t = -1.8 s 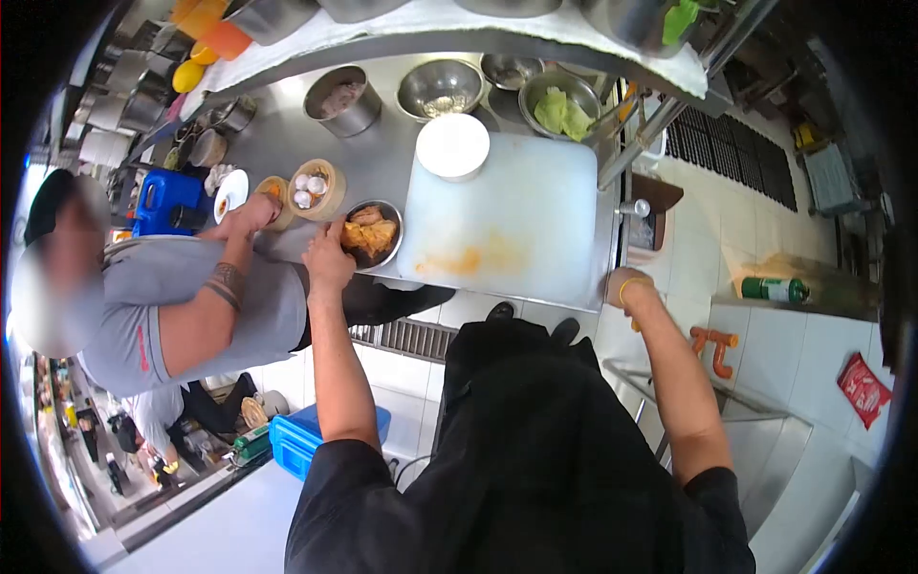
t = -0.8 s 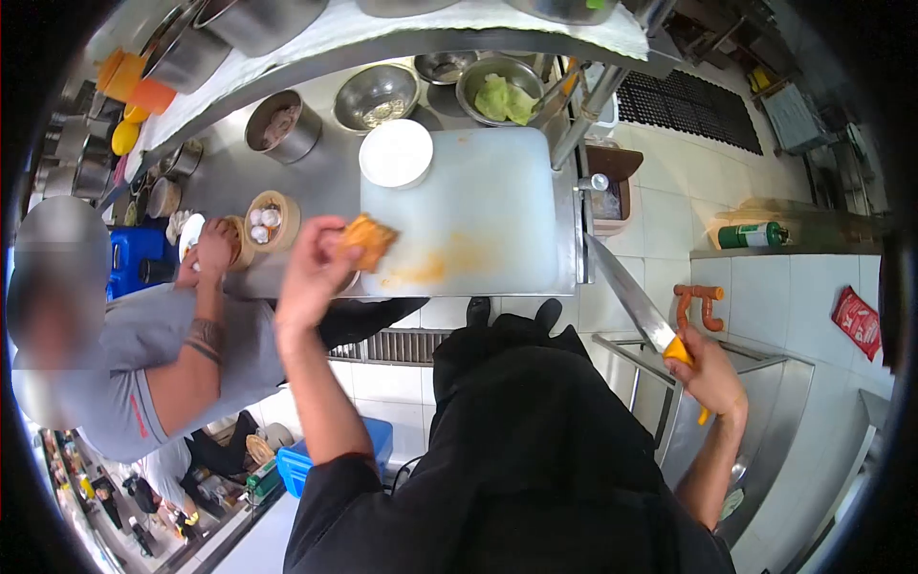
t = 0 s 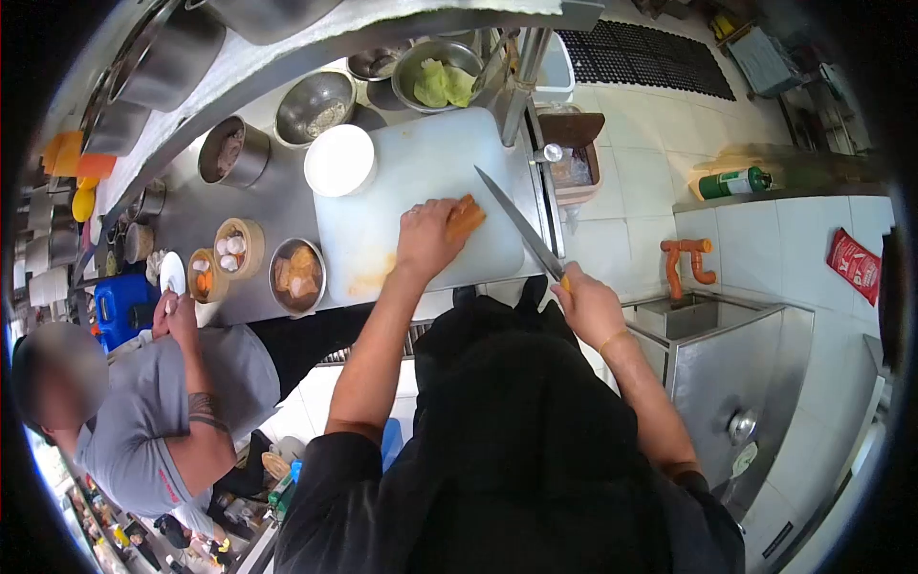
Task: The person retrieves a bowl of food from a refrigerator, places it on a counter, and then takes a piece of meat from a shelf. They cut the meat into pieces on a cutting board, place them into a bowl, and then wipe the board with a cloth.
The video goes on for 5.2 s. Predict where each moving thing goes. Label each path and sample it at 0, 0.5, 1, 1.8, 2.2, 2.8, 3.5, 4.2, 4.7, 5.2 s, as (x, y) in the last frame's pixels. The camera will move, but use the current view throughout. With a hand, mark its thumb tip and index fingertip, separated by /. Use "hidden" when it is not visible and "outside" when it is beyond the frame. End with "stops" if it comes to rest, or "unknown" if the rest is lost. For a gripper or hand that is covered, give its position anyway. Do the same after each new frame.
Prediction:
yellow-handled kitchen knife: (531, 237) (508, 248) (476, 217) (484, 208) (499, 219) (481, 191) (434, 240) (484, 242) (490, 245) (522, 228)
browned pork belly piece: (463, 218) (468, 213) (468, 212) (469, 212) (474, 207) (471, 203) (381, 250) stops
pale-topped pork belly piece: (303, 267) (303, 267) (303, 267) (303, 267) (303, 267) (303, 267) (303, 267) (303, 282) (272, 281) (475, 209)
left hand: (459, 235)/(455, 205) (469, 234)/(457, 212) (467, 234)/(453, 209) (473, 232)/(456, 205) (480, 224)/(463, 200) (475, 226)/(452, 198) (351, 275)/(329, 260) (304, 293)/(293, 296) (268, 287)/(264, 290) (483, 243)/(480, 241)
right hand: (557, 288)/(572, 279) (540, 296)/(554, 285) (510, 258)/(521, 248) (517, 252)/(527, 239) (538, 263)/(549, 250) (520, 239)/(529, 225) (480, 279)/(489, 265) (521, 290)/(534, 275) (524, 292)/(539, 279) (546, 278)/(562, 269)

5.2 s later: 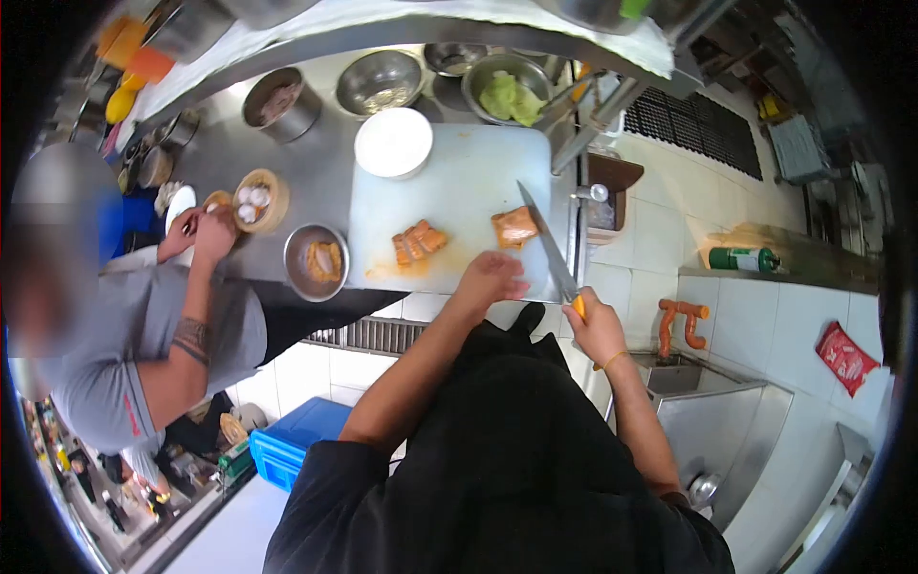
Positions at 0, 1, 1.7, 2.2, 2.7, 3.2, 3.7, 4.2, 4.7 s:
yellow-handled kitchen knife: (554, 255) (515, 224) (505, 218) (539, 213) (523, 212) (518, 218) (499, 231) (504, 197) (507, 246)
pale-topped pork belly piece: (515, 225) (518, 222) (517, 220) (517, 219) (509, 208) (498, 215) stops
left hand: (516, 260)/(511, 257) (505, 246)/(504, 214) (502, 250)/(497, 218) (506, 243)/(504, 202) (496, 233)/(503, 190) (482, 236)/(499, 191) (485, 229)/(496, 199) (487, 232)/(498, 200) (470, 226)/(487, 195)
right hand: (565, 308)/(581, 303) (532, 277)/(546, 272) (520, 274)/(534, 268) (551, 267)/(566, 264) (522, 269)/(536, 269) (498, 270)/(514, 277) (482, 284)/(500, 288) (490, 253)/(507, 254) (493, 296)/(509, 298)

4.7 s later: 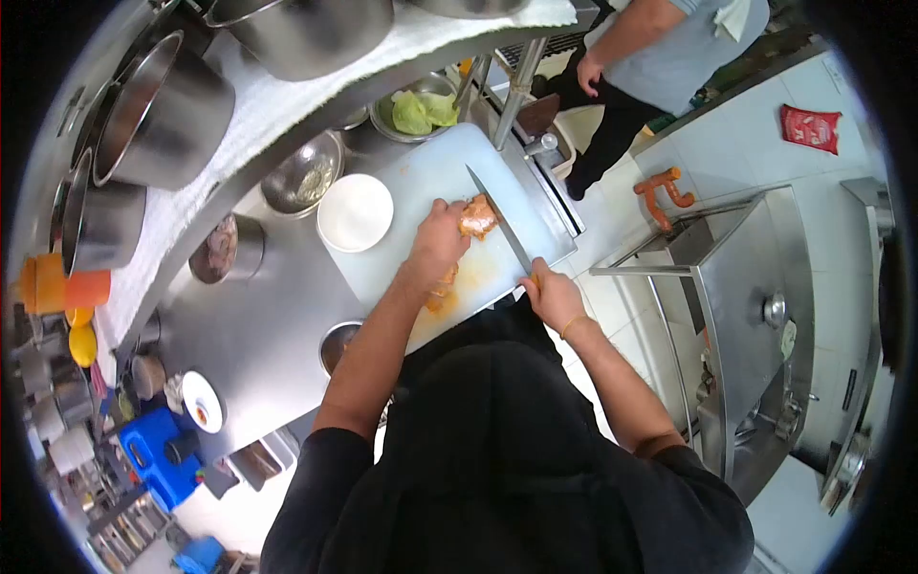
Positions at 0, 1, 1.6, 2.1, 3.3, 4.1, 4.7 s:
yellow-handled kitchen knife: (508, 234) (487, 262) (499, 265) (510, 271) (556, 252) (554, 253) (534, 272)
pale-topped pork belly piece: (478, 217) (426, 281) stops
browned pork belly strip: (364, 351) (364, 351) (351, 349) (358, 351) (485, 226) (499, 243) (503, 247)
left hand: (465, 239)/(461, 204) (420, 305)/(405, 303) (397, 350)/(381, 343) (371, 375)/(338, 348) (492, 243)/(481, 229) (505, 266)/(496, 249) (500, 261)/(491, 244)
right hand: (525, 282)/(538, 275) (530, 298)/(534, 285) (540, 302)/(543, 284) (545, 317)/(556, 304) (581, 294)/(592, 286) (577, 298)/(588, 292) (567, 322)/(578, 314)

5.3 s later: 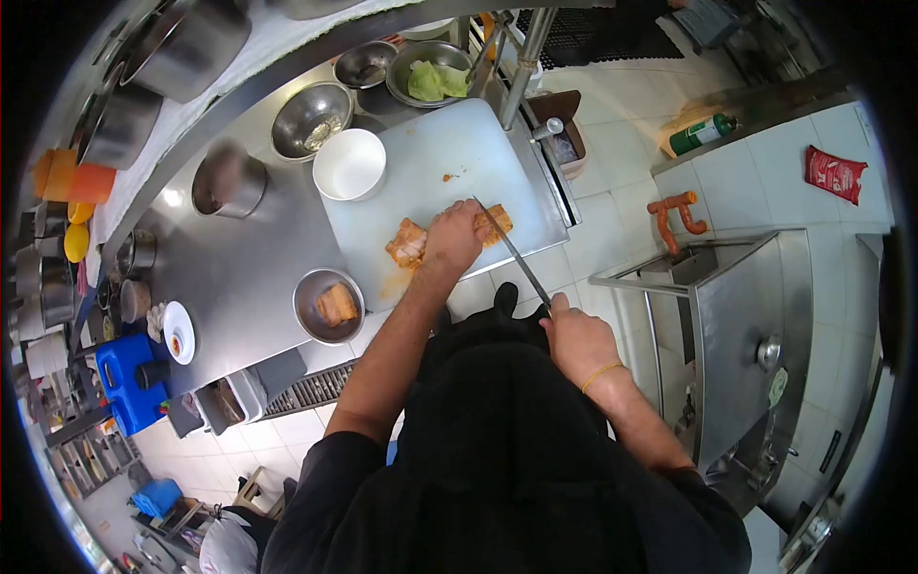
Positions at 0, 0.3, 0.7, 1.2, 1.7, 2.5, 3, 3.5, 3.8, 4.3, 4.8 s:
yellow-handled kitchen knife: (522, 264) (486, 214) (494, 217) (506, 248) (470, 207) (519, 213) (524, 232) (484, 186) (497, 188) (500, 175) (498, 175)
right hand: (546, 321)/(562, 313) (509, 270)/(521, 264) (515, 261)/(530, 254) (534, 303)/(546, 296) (495, 257)/(506, 249) (543, 264)/(558, 255) (553, 282)/(565, 272) (508, 233)/(519, 224) (522, 234)/(534, 224) (531, 221)/(537, 204) (499, 230)/(494, 190)

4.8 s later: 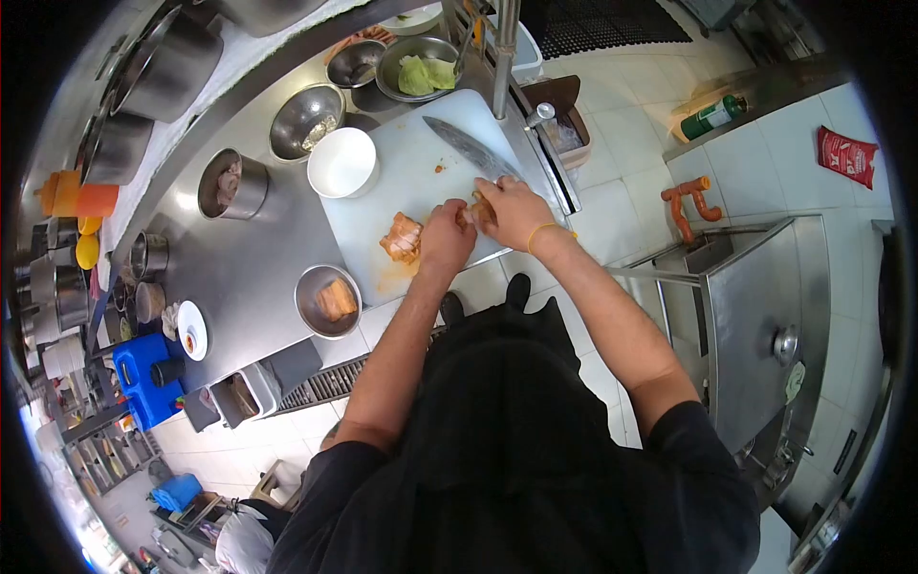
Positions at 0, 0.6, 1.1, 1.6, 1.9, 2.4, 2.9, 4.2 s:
browned pork belly strip: (478, 212) (478, 212) (477, 209) (459, 217) (466, 220) (393, 231) (393, 225) (402, 229)
left hand: (468, 223)/(461, 203) (448, 251)/(436, 222) (412, 268)/(394, 246) (388, 255)/(371, 242) (394, 250)/(378, 236) (384, 248)/(374, 233) (402, 247)/(372, 221) (395, 246)/(372, 230)
right hand: (490, 220)/(484, 180) (485, 225)/(487, 183) (474, 218)/(486, 197) (462, 231)/(464, 204) (464, 235)/(463, 207) (395, 247)/(393, 214) (406, 239)/(390, 216) (412, 237)/(396, 222)

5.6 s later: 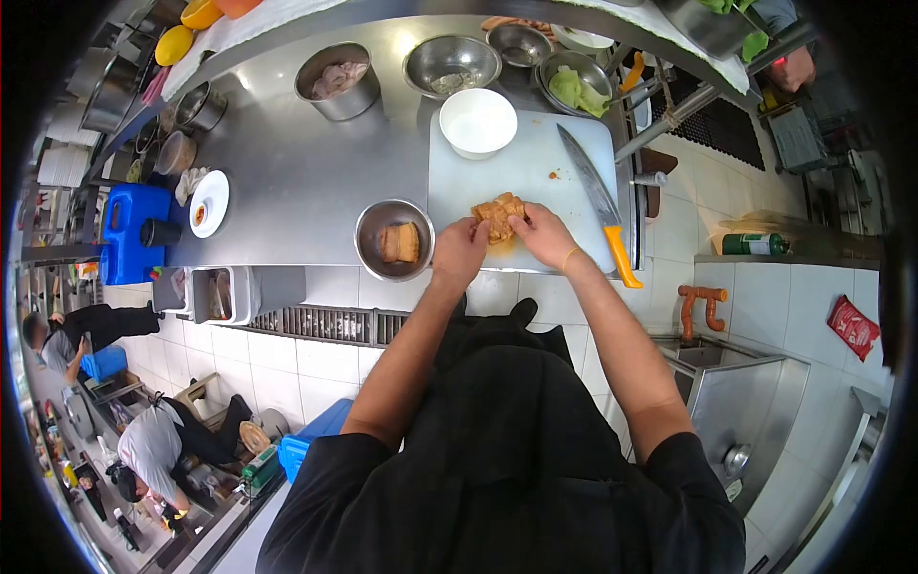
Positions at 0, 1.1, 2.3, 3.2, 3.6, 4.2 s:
yellow-handled kitchen knife: (601, 198) (601, 198) (609, 200) (629, 249) (611, 248) (592, 217)
golden pork belly piece: (399, 243) (399, 243) (385, 217) (585, 230) stops
left hand: (485, 224)/(476, 228) (394, 238)/(389, 224) (383, 229)/(375, 223) (567, 234)/(576, 203) (574, 244)/(571, 212) (572, 248)/(569, 214)
right hand: (512, 218)/(517, 215) (580, 226)/(594, 205) (608, 246)/(621, 227) (612, 290)/(624, 289) (603, 298)/(612, 295) (589, 263)/(598, 258)

